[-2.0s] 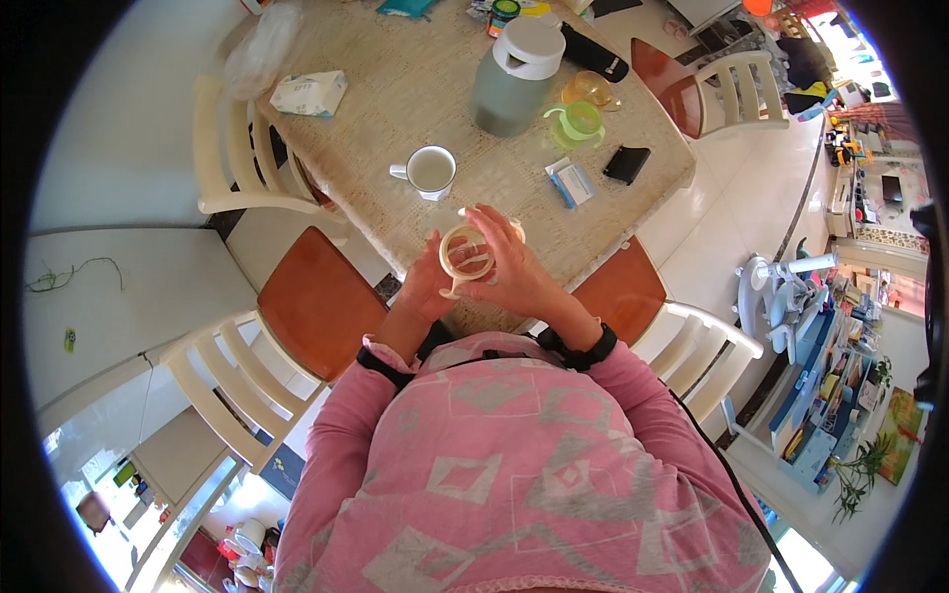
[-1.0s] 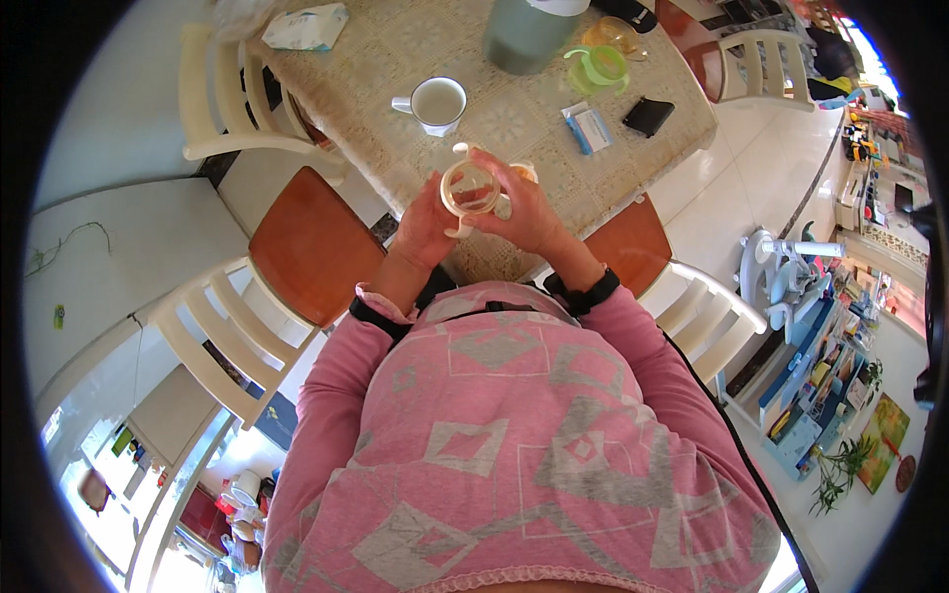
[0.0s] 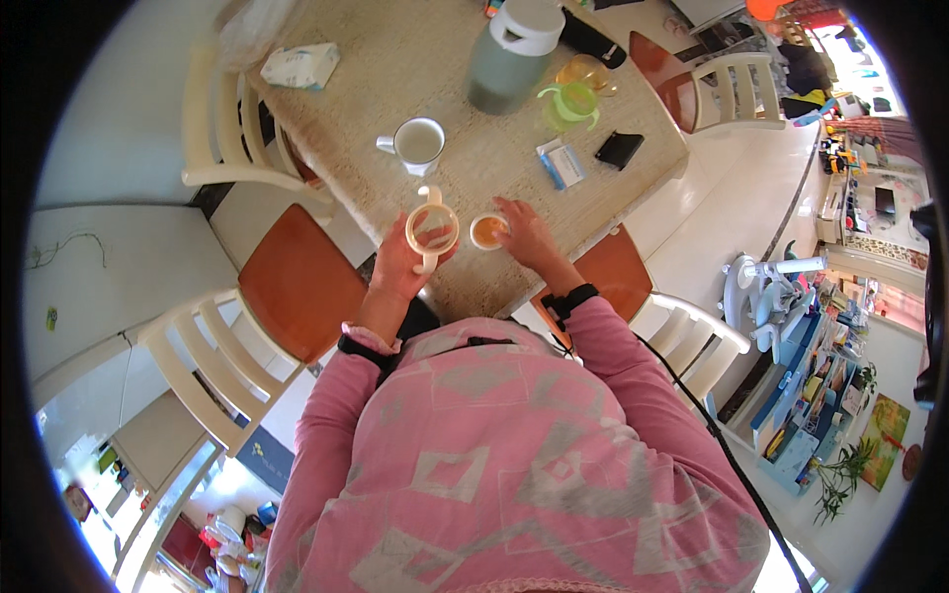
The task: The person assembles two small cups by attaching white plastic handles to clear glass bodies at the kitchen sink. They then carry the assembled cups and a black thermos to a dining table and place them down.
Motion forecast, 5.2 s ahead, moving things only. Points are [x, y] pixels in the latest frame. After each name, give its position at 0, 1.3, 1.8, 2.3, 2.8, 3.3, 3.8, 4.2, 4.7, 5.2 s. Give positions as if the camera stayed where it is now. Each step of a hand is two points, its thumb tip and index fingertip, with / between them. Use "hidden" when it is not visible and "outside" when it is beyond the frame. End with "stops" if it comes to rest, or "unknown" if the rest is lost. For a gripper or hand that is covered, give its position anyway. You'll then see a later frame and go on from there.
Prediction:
clear baby cup body: [432, 231] [442, 226] [445, 223] [457, 226] [452, 232] [444, 237] [450, 231] [449, 227] [452, 225] [454, 218]
white plastic handle ring: [432, 228] [450, 215] [461, 215] [474, 212] [466, 226] [465, 227] [465, 222] [464, 219] [468, 215] [471, 209]
white domed cup lid: [488, 231] [458, 221] [470, 218] [488, 213] [473, 232] [485, 222] [473, 222] [477, 220] [477, 217] [484, 210]
left hand: [397, 212]/[427, 211] [417, 207]/[441, 207] [423, 204]/[443, 201] [435, 202]/[448, 200] [428, 211]/[446, 209] [429, 211]/[447, 217] [432, 208]/[449, 210] [429, 208]/[441, 208] [430, 203]/[445, 206] [432, 197]/[449, 198]
right hand: [496, 233]/[498, 203] [464, 243]/[460, 196] [476, 239]/[469, 189] [476, 230]/[507, 175] [477, 250]/[475, 195] [486, 242]/[481, 192] [469, 240]/[479, 193] [468, 240]/[498, 178] [469, 230]/[482, 174] [471, 224]/[499, 176]

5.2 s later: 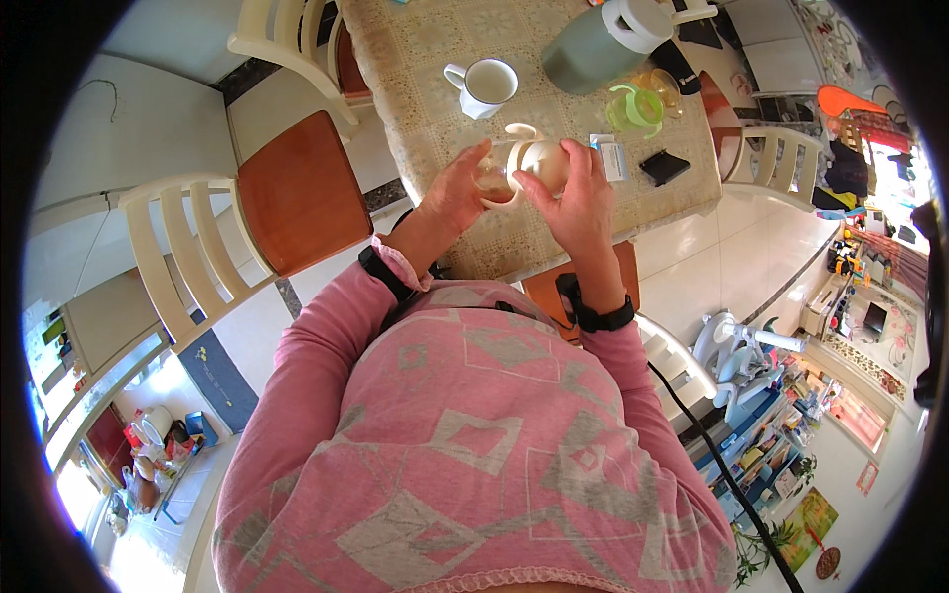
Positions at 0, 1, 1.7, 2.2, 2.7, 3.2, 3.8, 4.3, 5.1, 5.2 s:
clear baby cup body: [494, 169] [503, 171] [497, 171] [481, 161] [478, 189] [479, 152] [521, 83] outside outside outside
white plastic handle ring: [515, 166] [526, 171] [522, 171] [506, 161] [501, 182] [514, 158] [531, 74] outside outside outside
white domed cup lid: [544, 166] [555, 173] [550, 172] [527, 160] [519, 180] [539, 155] [558, 60] outside outside outside
left hand: [483, 140]/[495, 149] [491, 140]/[501, 143] [482, 143]/[491, 148] [468, 137]/[475, 138] [468, 148]/[491, 165] [479, 159]/[473, 123] [541, 165]/[539, 51] outside [422, 22]/[428, 6] [399, 38]/[406, 23]
right hand: [519, 177]/[563, 142] [545, 161]/[587, 129] [535, 163]/[577, 122] [503, 177]/[539, 130] [507, 186]/[531, 143] [524, 145]/[548, 124] [503, 77]/[558, 35] [554, 139]/[566, 118] [655, 283]/[652, 261] [681, 303]/[678, 280]

